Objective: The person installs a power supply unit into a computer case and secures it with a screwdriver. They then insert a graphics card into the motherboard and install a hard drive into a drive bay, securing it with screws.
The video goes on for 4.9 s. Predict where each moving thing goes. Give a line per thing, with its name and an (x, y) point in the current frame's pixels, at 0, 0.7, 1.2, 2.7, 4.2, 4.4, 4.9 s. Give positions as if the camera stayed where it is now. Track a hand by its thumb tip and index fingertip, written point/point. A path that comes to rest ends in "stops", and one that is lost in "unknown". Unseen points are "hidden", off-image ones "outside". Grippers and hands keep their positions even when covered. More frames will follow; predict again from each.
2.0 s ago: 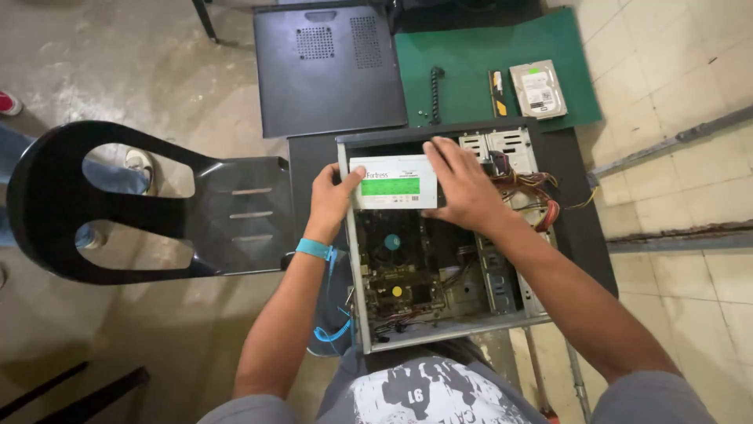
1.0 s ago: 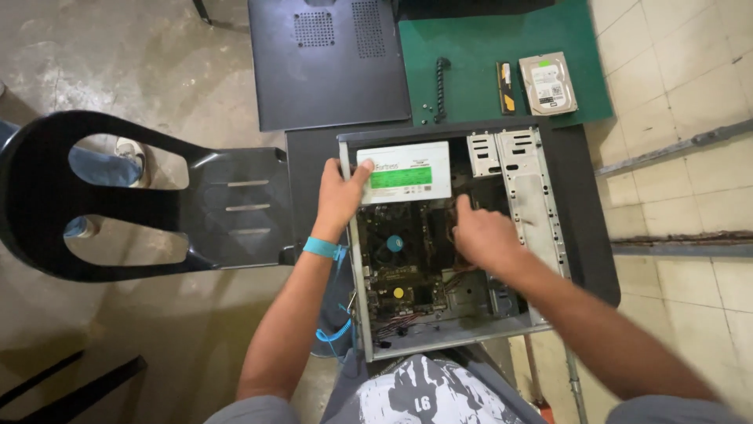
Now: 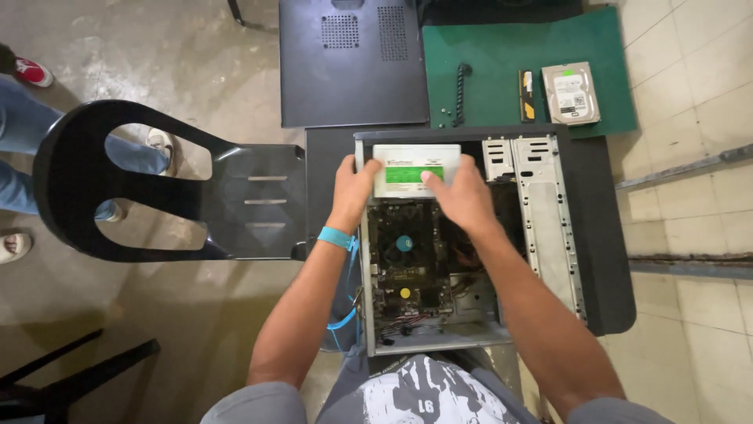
left hand: (383, 161)/(373, 163) (377, 146)/(374, 143) (391, 153)/(379, 145) (387, 158)/(377, 147) (387, 158)/(375, 152) (385, 159)/(342, 120) (382, 138)/(383, 142)
right hand: (425, 177)/(456, 163) (440, 158)/(448, 144) (449, 156)/(457, 146) (445, 153)/(454, 145) (440, 162)/(454, 149) (441, 160)/(456, 146) (445, 160)/(462, 149)

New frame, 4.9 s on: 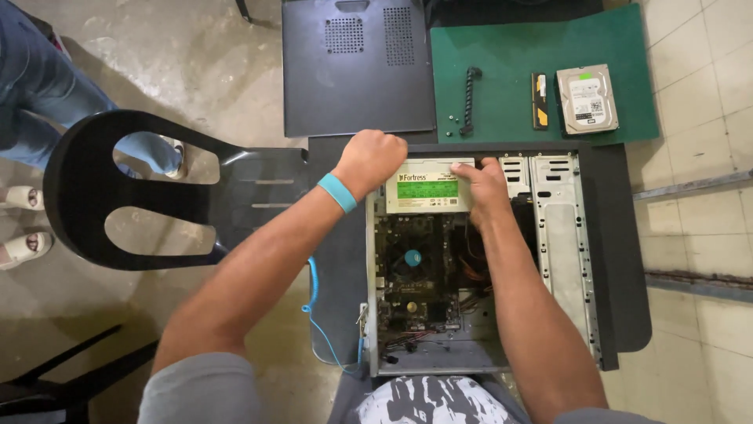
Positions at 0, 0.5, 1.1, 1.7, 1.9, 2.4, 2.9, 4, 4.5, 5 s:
silver power supply with green label: (429, 186) (430, 180) (407, 177) (413, 186) stops
open computer case: (487, 259) (485, 254) (485, 254) (480, 256) (474, 265) (467, 275) (458, 278) (458, 278) (458, 278) (470, 273)
small metal screws: (453, 119) (453, 119) (453, 119) (453, 119) (453, 119) (453, 119) (460, 125) (372, 181) hidden hidden
left hand: (391, 151)/(392, 154) (402, 213)/(411, 138) (367, 145)/(359, 144) (386, 158)/(382, 150) (386, 160)/(381, 156) (391, 162)/(385, 146) (380, 154)/(378, 147) (364, 140)/(393, 147) (359, 163)/(361, 188) (396, 174)/(381, 167)
right hand: (455, 173)/(472, 162) (445, 168)/(480, 170) (409, 167)/(425, 169) (589, 297)/(611, 284) (580, 303)/(598, 290) (565, 125)/(560, 120) (476, 111)/(472, 112) (396, 155)/(408, 165) (493, 224)/(482, 217) (582, 330)/(618, 332)

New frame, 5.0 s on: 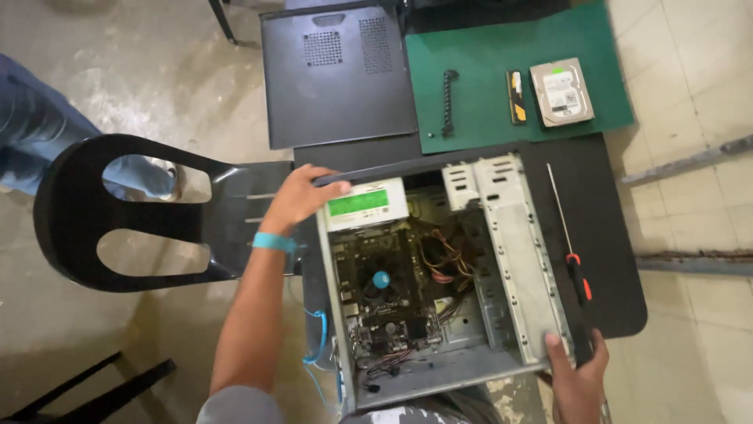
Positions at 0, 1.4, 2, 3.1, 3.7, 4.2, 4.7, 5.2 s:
open computer case: (447, 278) (433, 211) (448, 232) stops
long screwdriver with red and black handle: (568, 241) (568, 241) (576, 277) (503, 416) outside outside outside (522, 423)
small metal screws: hidden hidden hidden (405, 364) (411, 393) (415, 397) (420, 388) (415, 393)
left hand: (349, 185)/(340, 178) (370, 337)/(349, 360) (357, 379)/(362, 369) (399, 382)/(407, 392) (417, 395)/(412, 417) (429, 398)/outside (428, 391)/(409, 419) (429, 389)/(407, 417)
right hand: (553, 333)/(595, 332) (518, 177)/(522, 162) (571, 300)/(586, 289) outside outside outside outside outside

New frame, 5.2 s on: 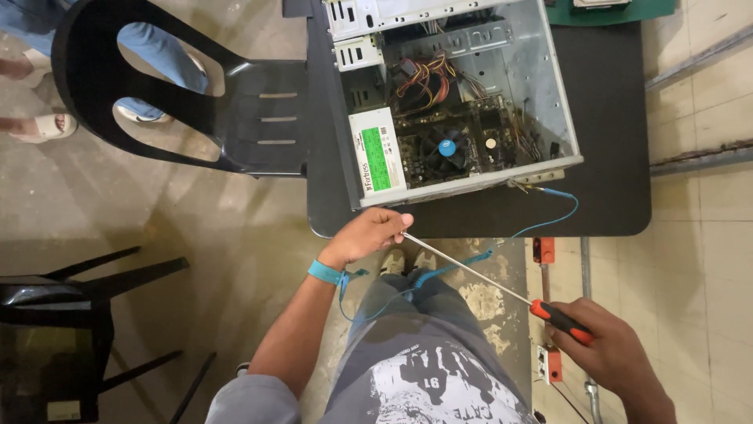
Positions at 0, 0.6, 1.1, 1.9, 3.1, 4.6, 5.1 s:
long screwdriver with red and black handle: (504, 290) (490, 297) (467, 303) (426, 296) (426, 303) stops
small metal screws: (401, 232) (403, 226) (413, 214) (405, 204) hidden hidden hidden
left hand: (413, 215)/(390, 243) (410, 211)/(383, 234) (408, 212)/(417, 215) (400, 205)/(408, 216) (380, 203)/(379, 179) (419, 248)/(431, 250) (410, 242)/(429, 244)
right hand: (555, 334)/(546, 322) (525, 344)/(518, 337) (483, 357)/(481, 351) (433, 356)/(430, 354) (434, 350)/(434, 338) (436, 355)/(432, 348) (447, 346)/(426, 347)

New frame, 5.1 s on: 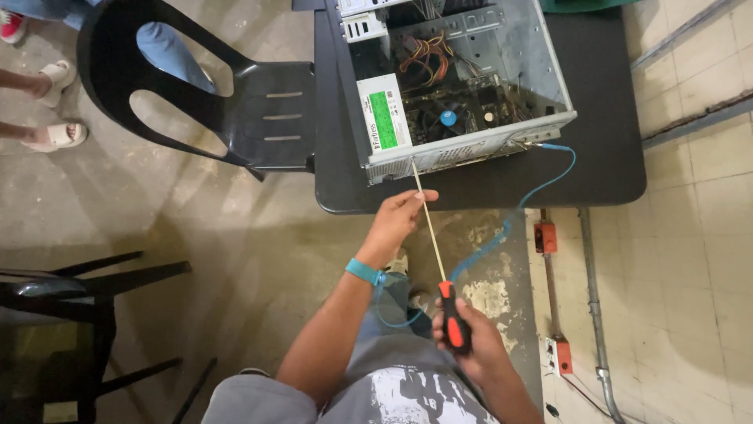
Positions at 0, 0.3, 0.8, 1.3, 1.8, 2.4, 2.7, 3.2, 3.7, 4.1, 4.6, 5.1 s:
long screwdriver with red and black handle: (439, 261) (440, 254) (444, 256) (482, 305) (481, 299) (472, 298) (456, 299) (399, 269) (396, 264) (395, 262) (394, 270) (393, 269)
small metal screws: hidden hidden hidden hidden (413, 216) (407, 218) (400, 222) (375, 198) (372, 190) (374, 188) hidden hidden
left hand: (419, 193)/(437, 197) (432, 190)/(407, 209) (405, 212)/(423, 196) (391, 191)/(409, 201) (403, 207)/(409, 205) (404, 215)/(413, 213) (398, 220)/(405, 222) (373, 195)/(377, 192) (371, 189)/(372, 187) (371, 187)/(374, 187) (374, 203)/(386, 206) (374, 206)/(385, 208)
right hand: (459, 300)/(438, 304) (445, 302)/(446, 300) (452, 302)/(447, 307) (511, 356)/(502, 343) (507, 349)/(503, 332) (496, 347)/(491, 334) (481, 344)/(472, 347) (407, 309)/(405, 310) (402, 302)/(400, 300) (399, 303)/(398, 300) (404, 296)/(391, 301) (410, 297)/(399, 305)

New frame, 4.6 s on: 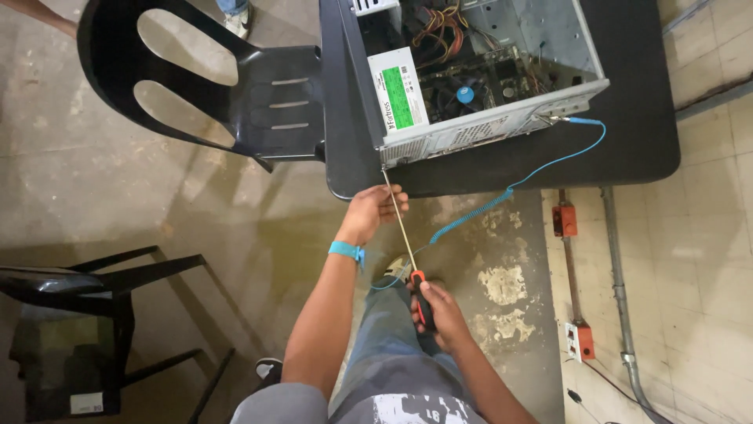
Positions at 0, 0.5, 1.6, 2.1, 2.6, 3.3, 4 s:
long screwdriver with red and black handle: (411, 256) (410, 255) (407, 252) (407, 254) (405, 252) (401, 243) (405, 253)
left hand: (388, 187)/(401, 190) (388, 190)/(399, 192) (386, 187)/(396, 187) (384, 110)/(354, 84) stops

